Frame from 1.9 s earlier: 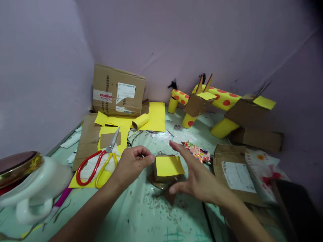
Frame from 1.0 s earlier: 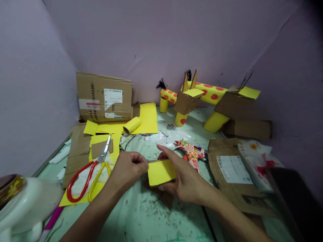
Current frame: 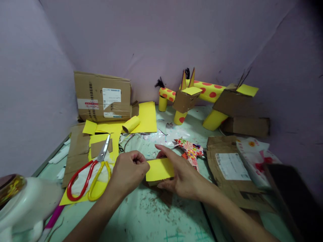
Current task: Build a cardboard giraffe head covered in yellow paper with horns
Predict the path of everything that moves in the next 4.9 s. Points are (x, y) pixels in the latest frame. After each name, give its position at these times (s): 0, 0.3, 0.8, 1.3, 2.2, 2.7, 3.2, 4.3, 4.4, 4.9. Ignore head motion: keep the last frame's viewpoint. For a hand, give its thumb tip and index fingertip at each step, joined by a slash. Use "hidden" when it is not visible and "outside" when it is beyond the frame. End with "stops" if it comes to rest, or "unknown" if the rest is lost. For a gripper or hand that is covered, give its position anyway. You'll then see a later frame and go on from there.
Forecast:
small brown cardboard box: (158, 180) (158, 179) (163, 179) (160, 179) (158, 178) (156, 180) (161, 180) (161, 168) stops
small yellow paper rectangle: (159, 169) (159, 168) (162, 168) (159, 167) (159, 166) (156, 167) (159, 166) (155, 173) (154, 174) (152, 175)
left hand: (143, 164)/(146, 167) (140, 156)/(135, 161) (164, 188)/(162, 160) (160, 187)/(154, 163) (155, 181)/(150, 160) (156, 185)/(151, 161) (155, 187)/(152, 162) (163, 189)/(168, 197) (162, 190)/(165, 197) (147, 188)/(147, 201)
right hand: (162, 186)/(156, 147) (159, 190)/(157, 144) (175, 193)/(159, 160) (170, 190)/(163, 162) (158, 182)/(165, 145) (154, 187)/(155, 162) (159, 195)/(157, 164) (160, 181)/(165, 163) (161, 180)/(165, 163) (167, 177)/(166, 164)

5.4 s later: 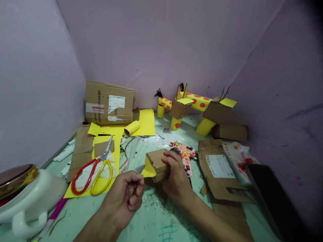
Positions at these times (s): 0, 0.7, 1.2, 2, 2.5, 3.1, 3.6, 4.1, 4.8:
small brown cardboard box: (159, 163) (163, 163) (162, 167) (154, 173) (160, 167) (157, 176) (152, 178) stops
small yellow paper rectangle: (149, 169) (143, 165) (153, 164) (133, 181) (112, 186) (152, 169) (148, 167) (153, 165) (153, 166)
tiny yellow paper scrap: hidden (129, 183) (143, 189) stops
left hand: (142, 176)/(142, 183) (125, 182)/(118, 194) (125, 161)/(121, 149) (126, 179)/(127, 185) (109, 178)/(108, 186) (145, 169)/(141, 172) (140, 166)/(138, 172) (146, 165)/(144, 170) (143, 166)/(139, 173)
right hand: (167, 173)/(162, 159) (161, 172)/(167, 152) (155, 177)/(162, 156) (151, 195)/(155, 164) (155, 183)/(158, 159) (152, 185)/(156, 161) (151, 192)/(155, 155) (164, 166)/(165, 170) (165, 168)/(166, 171)

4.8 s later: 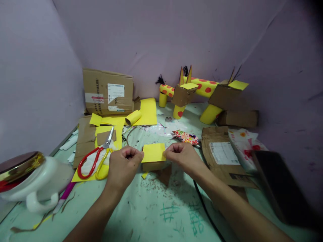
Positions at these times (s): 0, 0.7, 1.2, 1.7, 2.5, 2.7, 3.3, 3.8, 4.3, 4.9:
small brown cardboard box: (154, 164) (154, 164) (154, 164) (154, 164) (155, 159) (155, 159) (156, 163) (156, 167) (155, 167) (161, 162)
small yellow paper rectangle: (154, 153) (153, 154) (153, 154) (153, 154) (153, 165) (152, 163) (156, 152) (155, 157) stops
left hand: (143, 152)/(140, 159) (141, 155)/(137, 162) (147, 170)/(141, 147) unknown
right hand: (166, 155)/(167, 158) (165, 156)/(167, 158) (158, 173)/(159, 135) (152, 177)/(156, 141) (153, 173)/(153, 153) (154, 174)/(153, 152) (153, 172)/(154, 149) (153, 179)/(153, 155) (154, 176)/(155, 153) (155, 171)/(153, 148)

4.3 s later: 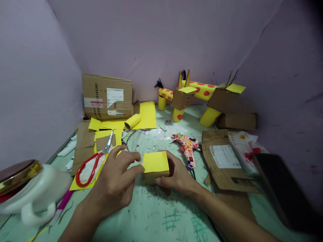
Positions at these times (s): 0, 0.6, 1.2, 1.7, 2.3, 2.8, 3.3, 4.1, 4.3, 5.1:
small brown cardboard box: (156, 173) (163, 167) (165, 165) (155, 171) (153, 174) (154, 170) (153, 160) (160, 171) (158, 169) (154, 164)
small yellow paper rectangle: (155, 162) (155, 162) (157, 161) (151, 170) (151, 171) (151, 158) (139, 152) (155, 163) (156, 163) (157, 174)
left hand: (129, 172)/(143, 170) (161, 187)/(165, 158) (161, 183)/(165, 158) (143, 159)/(139, 165) (142, 161)/(138, 170) (145, 168)/(136, 143) (150, 165)/(147, 150) (163, 173)/(149, 153) (162, 175)/(150, 153) (145, 163)/(148, 151)
right hand: (156, 183)/(155, 158) (156, 177)/(154, 153) (157, 175)/(156, 153) (153, 184)/(153, 160) (152, 186)/(152, 161) (150, 179)/(155, 153) (169, 162)/(165, 136) unknown

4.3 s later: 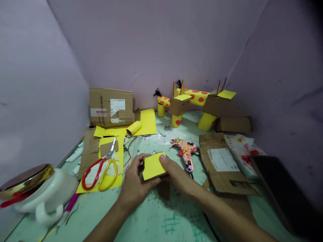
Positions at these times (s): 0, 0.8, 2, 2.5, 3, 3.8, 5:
small brown cardboard box: (155, 171) (154, 166) (151, 176) (163, 158) (166, 153) (169, 149) (170, 152)
small yellow paper rectangle: (154, 166) (155, 176) (151, 166) (170, 147) (172, 140) (174, 141) (177, 157)
red and yellow handled scissors: (103, 166) (103, 166) (103, 166) (107, 158) (108, 156) (101, 163) (150, 174)
left hand: (160, 177)/(149, 157) (144, 165)/(147, 155) (139, 157)/(148, 157) (115, 155)/(117, 153) (104, 167)/(106, 160) (109, 150)/(112, 150) (146, 183)/(151, 167)
right hand: (161, 156)/(152, 159) (158, 163)/(157, 154) (152, 184)/(155, 148) (166, 161)/(164, 145) (170, 155)/(166, 139) (166, 153)/(175, 137) (167, 160)/(179, 147)

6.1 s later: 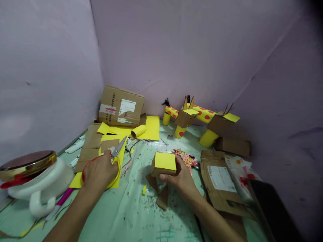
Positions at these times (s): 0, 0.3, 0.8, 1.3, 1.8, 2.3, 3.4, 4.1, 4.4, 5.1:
small brown cardboard box: (163, 169) (156, 178) (156, 175) (152, 167) (147, 166) (143, 169) (149, 173) (149, 175) stops
small yellow paper rectangle: (165, 161) (157, 170) (154, 167) (146, 155) (145, 152) (142, 154) (149, 158) (149, 158) (150, 159) (154, 160)
floral patterned glue gun: (187, 159) (187, 159) (187, 159) (189, 157) (189, 158) (210, 152) (190, 166) (191, 168) (192, 170) (192, 173)
left hand: (115, 160)/(111, 155) (124, 159)/(119, 147) (157, 170)/(150, 159) (149, 170)/(143, 157) (141, 165)/(141, 161) (133, 163)/(136, 158) (140, 166)/(140, 163) (142, 165)/(142, 162) (144, 168)/(145, 162) (148, 169)/(150, 159)
right hand: (159, 176)/(166, 157) (154, 188)/(157, 163) (165, 179)/(161, 155) (184, 163)/(185, 166) (185, 166)/(190, 174) (200, 163)/(189, 161) (183, 182)/(183, 184) (184, 185)/(186, 187) (185, 187)/(185, 188) (186, 189)/(184, 189)

